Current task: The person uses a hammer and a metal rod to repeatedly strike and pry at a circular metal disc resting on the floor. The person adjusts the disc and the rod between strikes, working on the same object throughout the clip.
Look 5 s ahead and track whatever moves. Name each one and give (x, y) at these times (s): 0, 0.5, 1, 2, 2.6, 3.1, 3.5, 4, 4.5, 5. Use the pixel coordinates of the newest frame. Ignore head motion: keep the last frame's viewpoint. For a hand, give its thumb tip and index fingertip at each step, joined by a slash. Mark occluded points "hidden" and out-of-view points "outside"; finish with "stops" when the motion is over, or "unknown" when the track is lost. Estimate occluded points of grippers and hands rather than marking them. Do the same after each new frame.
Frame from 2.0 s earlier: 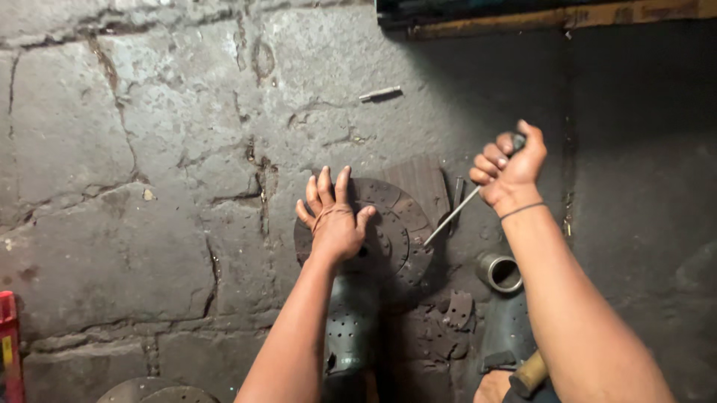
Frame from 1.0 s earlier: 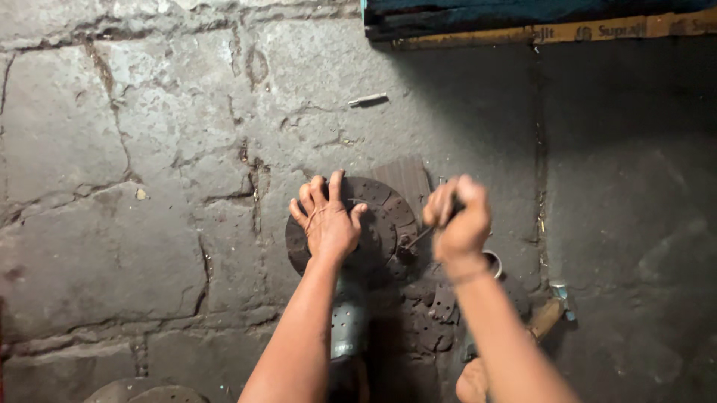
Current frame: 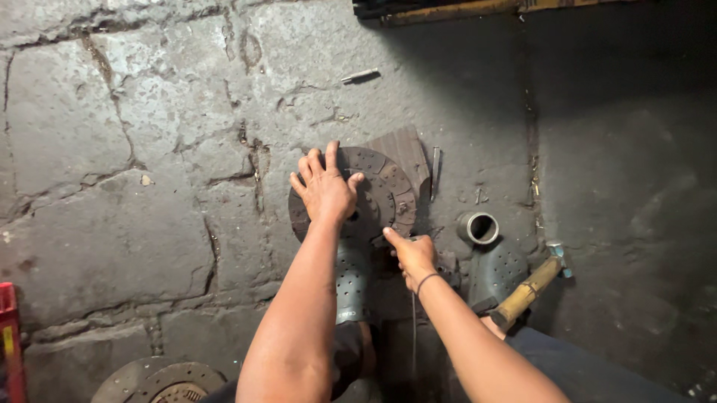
long screwdriver with dark green handle: (414, 302) (437, 310) (424, 212) (421, 209) (496, 183) (484, 162) (476, 158) (480, 162) (465, 169) (490, 158)
broken brown clutch lining piece: (392, 240) (416, 253) hidden hidden (427, 245) stops
right hand: (386, 234)/(395, 255) (413, 248)/(434, 249) (398, 210)/(419, 200) (397, 210)/(420, 199) (528, 142)/(504, 171) (551, 99)/(524, 130) (549, 99)/(520, 131) (550, 100)/(527, 130) (547, 104)/(524, 131) (560, 99)/(535, 127)

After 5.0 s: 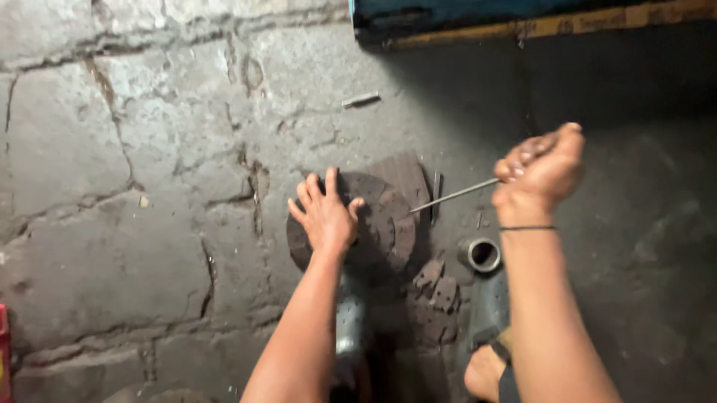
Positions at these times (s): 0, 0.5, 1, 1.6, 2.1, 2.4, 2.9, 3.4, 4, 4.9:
long screwdriver with dark green handle: (487, 184) (479, 193) (471, 200) (490, 200) (470, 199) (472, 220) (475, 257) (484, 243) (476, 229) (468, 228)
hammer with wooden handle: (550, 307) (550, 307) (550, 307) (550, 307) (550, 307) (550, 307) (537, 314) outside outside outside
left hand: (357, 200)/(328, 169) (358, 202)/(328, 169) (356, 204)/(326, 172) (355, 202)/(323, 169) (354, 199)/(323, 166) (481, 245)/(477, 193) (557, 271)/(564, 248) (552, 283)/(538, 265) (553, 246)/(534, 237) (529, 247)/(525, 238)
right hand: (555, 127)/(531, 155) (564, 142)/(543, 166) (564, 157)/(542, 178) (575, 171)/(554, 189) (555, 167)/(529, 184) (547, 191)/(530, 201) (518, 270)/(521, 272) (617, 328)/(657, 301) (591, 324)/(601, 307) (527, 302)/(544, 297)

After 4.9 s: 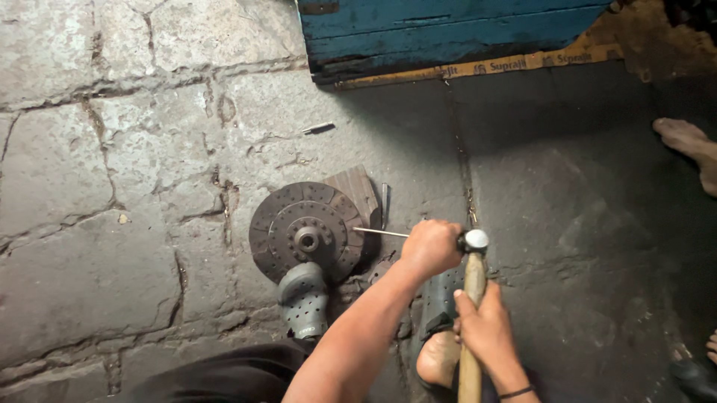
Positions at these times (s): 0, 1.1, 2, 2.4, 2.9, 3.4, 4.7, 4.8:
long screwdriver with dark green handle: (411, 236) (411, 238) (410, 235) (411, 236) (392, 232) (410, 239) (405, 234) (402, 234)
hammer with wooden handle: (473, 308) (477, 313) (491, 308) (485, 309) (463, 307) (481, 312) (496, 307) (488, 308)
left hand: (461, 248)/(458, 241) (455, 247)/(454, 242) (462, 251)/(457, 241) (464, 253)/(458, 242) (443, 241)/(443, 234) (462, 256)/(458, 246) (453, 247)/(450, 241) (453, 250)/(450, 241)
right hand: (464, 295)/(479, 290) (471, 293)/(487, 298) (485, 289)/(495, 289) (477, 290)/(487, 288) (450, 293)/(459, 292) (472, 292)/(479, 293) (489, 286)/(501, 286) (485, 285)/(496, 287)

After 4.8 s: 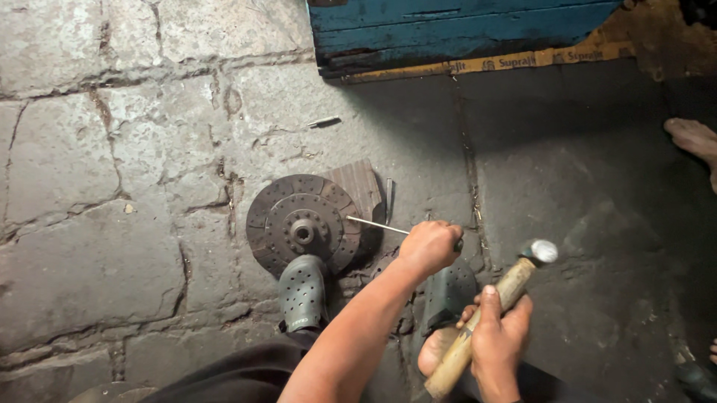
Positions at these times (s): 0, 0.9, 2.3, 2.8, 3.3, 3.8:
long screwdriver with dark green handle: (406, 233) (407, 234) (395, 245) (398, 239) (403, 229) (400, 230)
hammer with wooden handle: (491, 311) (489, 315) (461, 324) (467, 328) (460, 325) (476, 316)
left hand: (457, 251)/(454, 242) (456, 254)/(454, 246) (437, 268)/(437, 267) (440, 261)/(442, 259) (447, 243)/(448, 237) (444, 247)/(447, 241)
right hand: (489, 288)/(500, 291) (484, 291)/(491, 295) (458, 303)/(461, 308) (467, 303)/(467, 308) (453, 295)/(458, 298) (475, 291)/(481, 292)

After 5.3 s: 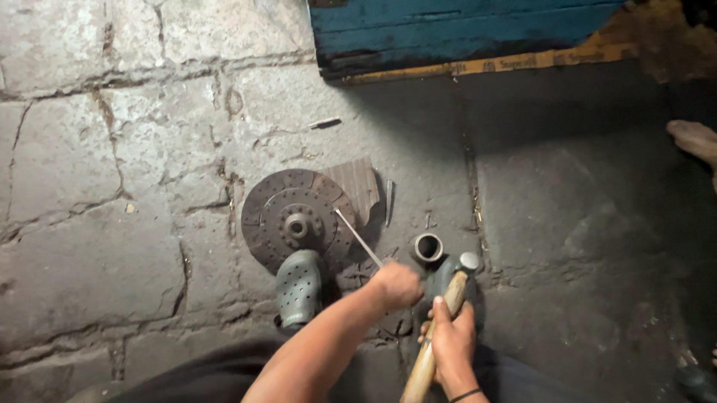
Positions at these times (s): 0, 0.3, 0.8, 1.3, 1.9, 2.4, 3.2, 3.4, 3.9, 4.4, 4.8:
long screwdriver with dark green handle: (376, 261) (378, 259) (385, 208) (315, 153) (332, 160) (329, 171) (330, 169) (335, 176) (337, 173) (351, 175) (355, 179)
hammer with wooden handle: (441, 325) (465, 311) (476, 304) (472, 281) (380, 140) (380, 138) (334, 163) (371, 188) (369, 188) (383, 188) (391, 184)
left hand: (410, 297)/(405, 300) (414, 300)/(406, 302) (450, 201)/(433, 194) (334, 123)/(330, 140) (353, 137)/(344, 158) (348, 145)/(345, 162) (345, 146)/(348, 159) (354, 158)/(354, 163) (355, 153)/(351, 170) (370, 152)/(371, 160) (375, 159)/(368, 174)
right hand: (438, 297)/(444, 301) (458, 293)/(459, 301) (469, 298)/(466, 300) (464, 268)/(474, 258) (368, 166)/(367, 89) (343, 146)/(346, 71) (305, 171)/(291, 97) (337, 187)/(326, 131) (321, 184)/(323, 117) (336, 187)/(342, 120) (344, 184)/(353, 113)

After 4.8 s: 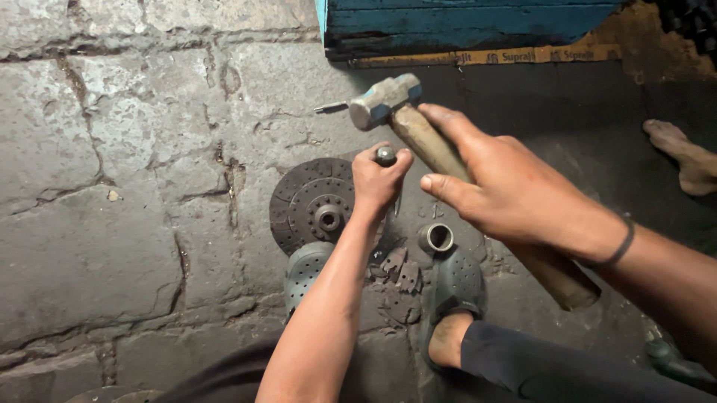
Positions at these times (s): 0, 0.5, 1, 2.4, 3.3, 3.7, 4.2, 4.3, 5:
long screwdriver with dark green handle: (383, 170) (389, 174) (394, 178) (428, 226) (445, 237) (434, 236) (424, 239) stops
hammer with wooden handle: (470, 182) (513, 186) (516, 189) (523, 284) (517, 312) (523, 311) (481, 316) (482, 314) (492, 311)
left hand: (406, 150)/(396, 166) (414, 155)/(401, 173) (418, 163)/(406, 178) (475, 245)/(475, 232) (511, 259)/(491, 252) (499, 251)/(475, 249) (470, 262)/(467, 252) (475, 264)/(471, 254) (474, 271)/(465, 261)
right hand: (419, 182)/(423, 103) (470, 191)/(493, 99) (473, 200)/(496, 100) (499, 271)/(536, 228) (511, 300)/(526, 277) (515, 295)/(534, 275) (482, 304)/(504, 287) (476, 304)/(489, 282) (486, 300)/(501, 284)

